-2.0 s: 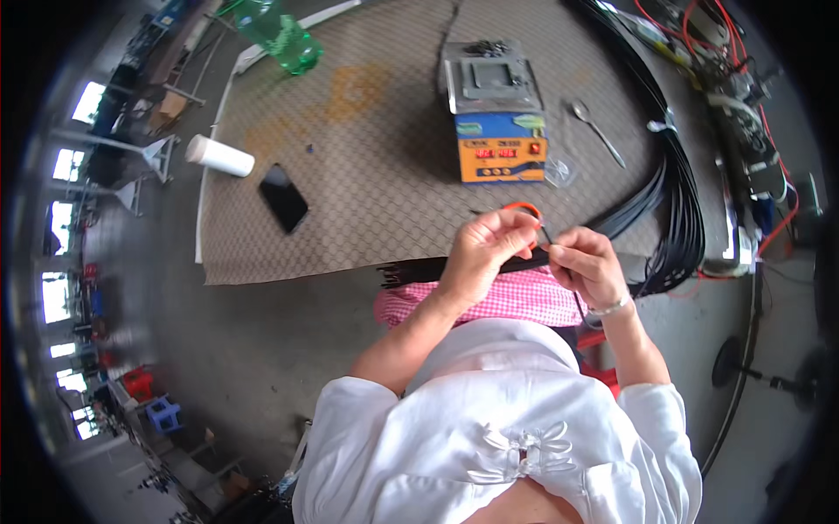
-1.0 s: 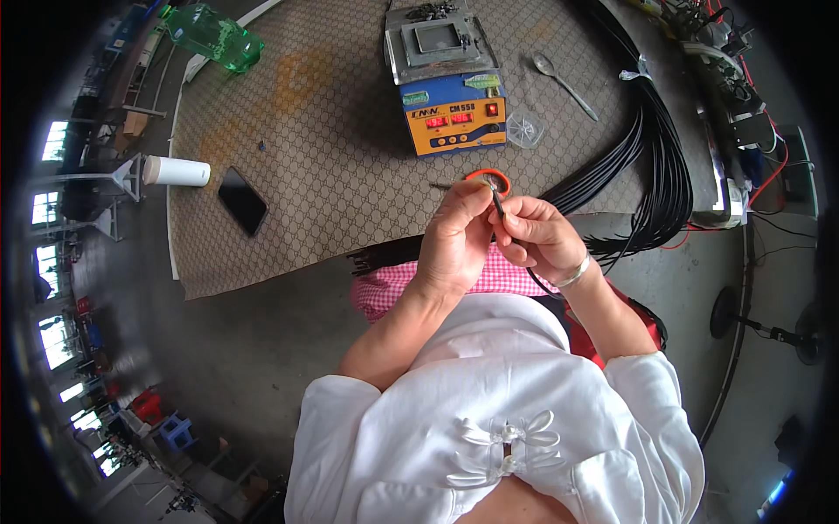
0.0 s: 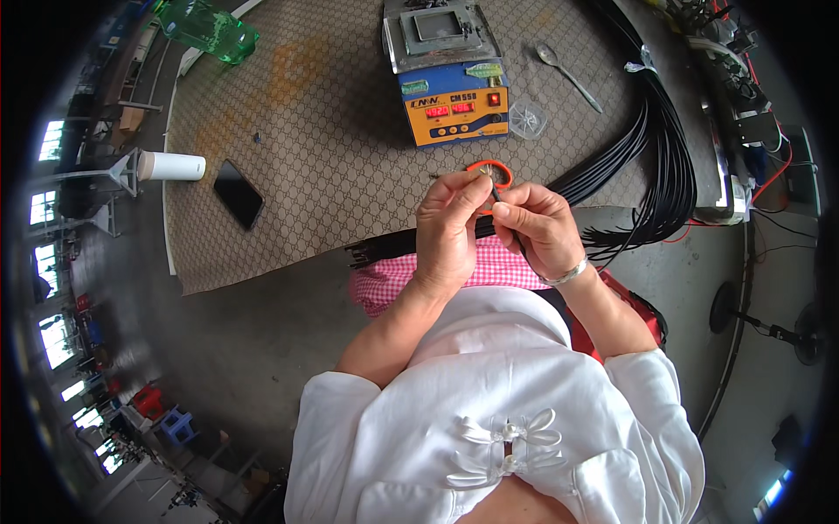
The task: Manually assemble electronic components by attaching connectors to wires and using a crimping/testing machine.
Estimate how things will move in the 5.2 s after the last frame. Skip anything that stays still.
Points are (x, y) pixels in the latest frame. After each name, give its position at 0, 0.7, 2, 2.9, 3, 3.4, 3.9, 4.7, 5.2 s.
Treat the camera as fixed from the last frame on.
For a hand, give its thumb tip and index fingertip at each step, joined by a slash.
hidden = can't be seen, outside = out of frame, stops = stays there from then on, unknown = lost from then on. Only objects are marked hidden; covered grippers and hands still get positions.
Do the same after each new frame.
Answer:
black cable with stripped end: (496, 194) (491, 198) (496, 198) (505, 186) (512, 183) (549, 123) (546, 120) (550, 119) (531, 68)
left hand: (478, 182)/(480, 177) (457, 168)/(467, 182) (457, 181)/(476, 194) (457, 178)/(483, 181) (457, 177)/(485, 177) (464, 191)/(479, 188) (461, 200)/(473, 198) unknown
right hand: (504, 204)/(504, 209) (502, 212)/(504, 213) (504, 211)/(506, 210) (516, 199)/(513, 195) (521, 194)/(520, 188) (566, 128)/(560, 120) (563, 118)/(557, 119) (566, 112)/(562, 112) (547, 73)/(546, 65)

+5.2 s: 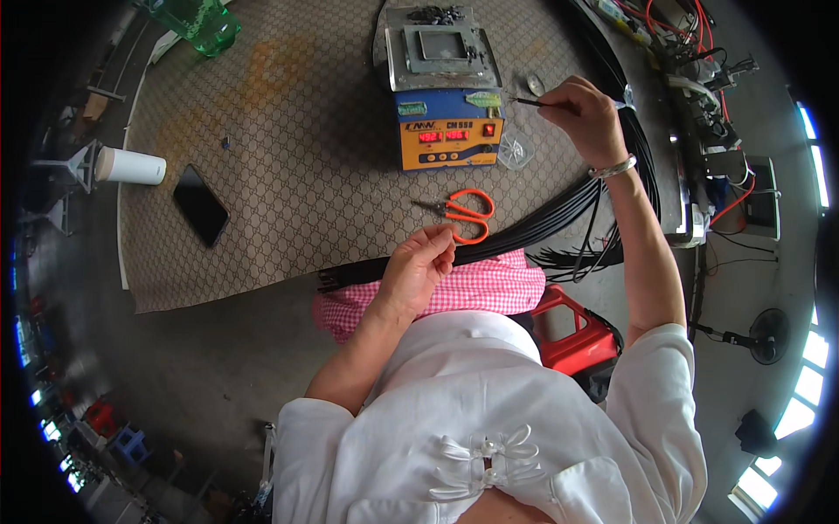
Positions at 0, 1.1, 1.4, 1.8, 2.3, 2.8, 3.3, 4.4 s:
black cable with stripped end: (530, 102) (468, 52) (469, 49) (468, 52) (470, 45) (469, 46) (475, 45) (467, 40)
left hand: (443, 233)/(453, 229) (422, 223)/(431, 221) stops
right hand: (545, 109)/(545, 101) (487, 48)/(480, 49) (485, 43)/(482, 45) (487, 44)/(481, 44) (486, 33)/(479, 37) (480, 31)/(477, 35) (488, 41)/(486, 34) (480, 34)/(475, 31)

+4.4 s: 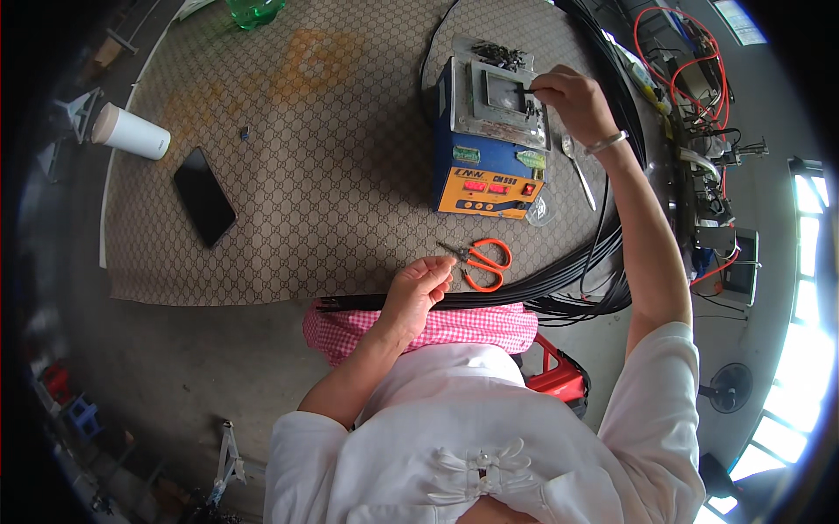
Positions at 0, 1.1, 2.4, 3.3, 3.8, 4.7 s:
black cable with stripped end: (527, 90) (538, 223) (534, 101) (531, 117) (541, 181) (538, 193)
left hand: (446, 265)/(453, 264) (512, 208)/(528, 213) (466, 249)/(480, 246) (470, 248)/(481, 245) (483, 226)/(496, 222) (497, 224)/(510, 221)
right hand: (541, 88)/(536, 84) (544, 229)/(539, 218) (547, 102)/(544, 98) (544, 131)/(541, 120) (551, 195)/(549, 183) (546, 200)/(547, 191)

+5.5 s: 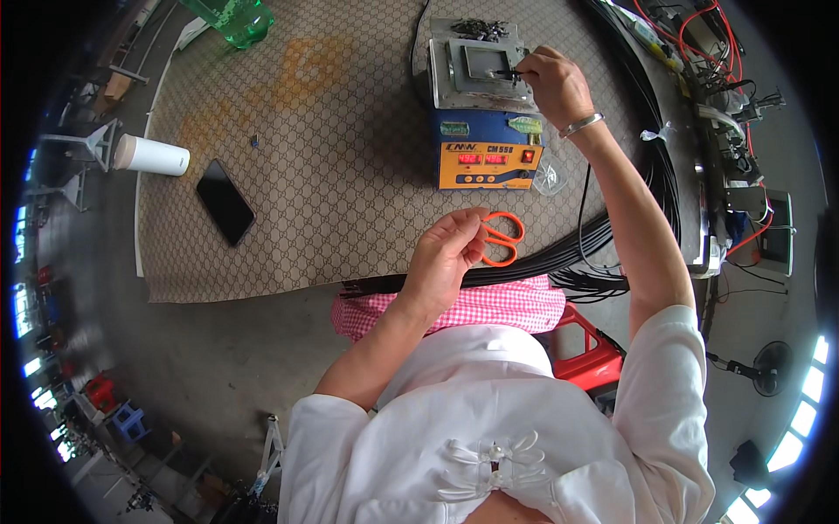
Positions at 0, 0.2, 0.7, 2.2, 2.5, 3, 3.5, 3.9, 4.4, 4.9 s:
black cable with stripped end: (511, 72) (517, 72) (586, 124) hidden hidden hidden hidden hidden hidden hidden
black cable with stripped end: hidden hidden hidden (626, 211) (661, 232) (465, 260) (509, 259) (516, 263) (513, 256) (520, 259)
left hand: (472, 220)/(485, 214) (472, 221)/(485, 214) (500, 233)/(510, 228) (547, 280)/(556, 255) (510, 284)/(514, 269) (539, 311)/(539, 306) (503, 242)/(486, 206) (495, 233)/(499, 228) (488, 216)/(501, 234) (503, 245)/(506, 236)
right hand: (526, 69)/(522, 68) (530, 72)/(525, 67) (597, 138)/(594, 127) (633, 206)/(634, 220) (674, 214)/(672, 223) (501, 272)/(491, 265) (529, 270)/(525, 277) (539, 285)/(535, 288) (529, 274)/(527, 273) (541, 265)/(529, 278)

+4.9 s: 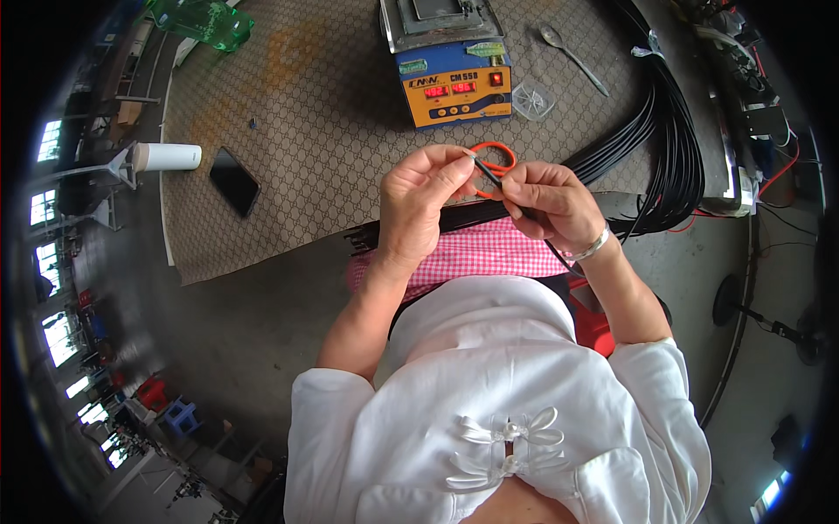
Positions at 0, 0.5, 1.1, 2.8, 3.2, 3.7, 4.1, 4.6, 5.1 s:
black cable with stripped end: (489, 174) (489, 177) (488, 175) (486, 168) (485, 169) (485, 169) (482, 179) (490, 178) (484, 196)
left hand: (464, 160)/(469, 152) (460, 159)/(473, 169) (464, 161)/(467, 157) (447, 149)/(466, 158) (450, 155)/(466, 161) (448, 158)/(467, 164) (446, 153)/(464, 165) (465, 165)/(477, 158) (465, 176)/(469, 177)
right hand: (515, 178)/(507, 195) (511, 184)/(502, 198) (507, 190)/(509, 192) (500, 183)/(496, 182) (497, 182)/(495, 183) (498, 182)/(494, 181) (498, 191)/(495, 190) (508, 187)/(488, 190) (507, 201)/(497, 205)

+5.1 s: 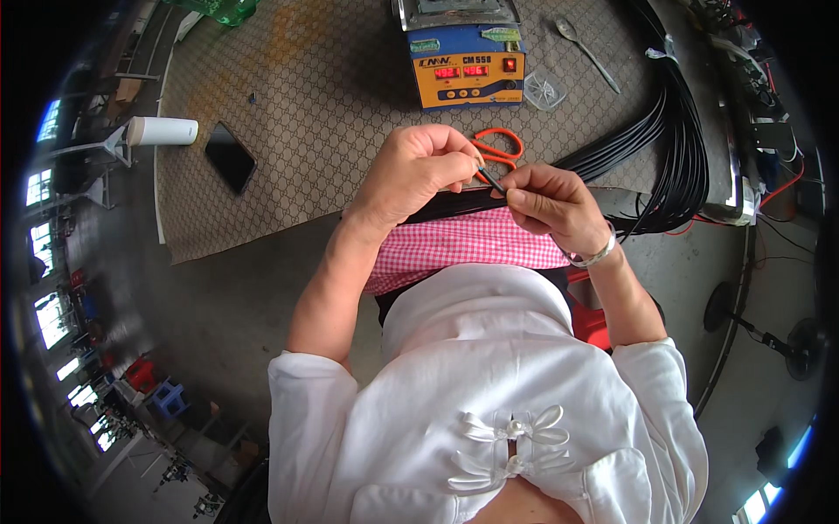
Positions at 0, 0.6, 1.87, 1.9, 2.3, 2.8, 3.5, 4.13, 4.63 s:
black cable with stripped end: (492, 182) (501, 166) (508, 167) (508, 167) (513, 161) (567, 92) (567, 92) (570, 93) (537, 30)
left hand: (473, 160)/(477, 161) (470, 147)/(483, 148) (464, 139)/(485, 153) (463, 139)/(484, 153) (465, 140)/(488, 146) (460, 159)/(475, 157) (458, 167)/(471, 165) (457, 170)/(470, 169) (451, 168)/(461, 167)
right hand: (515, 189)/(504, 193) (522, 175)/(513, 175) (530, 173)/(518, 174) (530, 173)/(518, 174) (536, 165)/(522, 163) (581, 94)/(577, 93) (581, 94)/(582, 97) (580, 93)/(581, 91) (550, 37)/(551, 30)

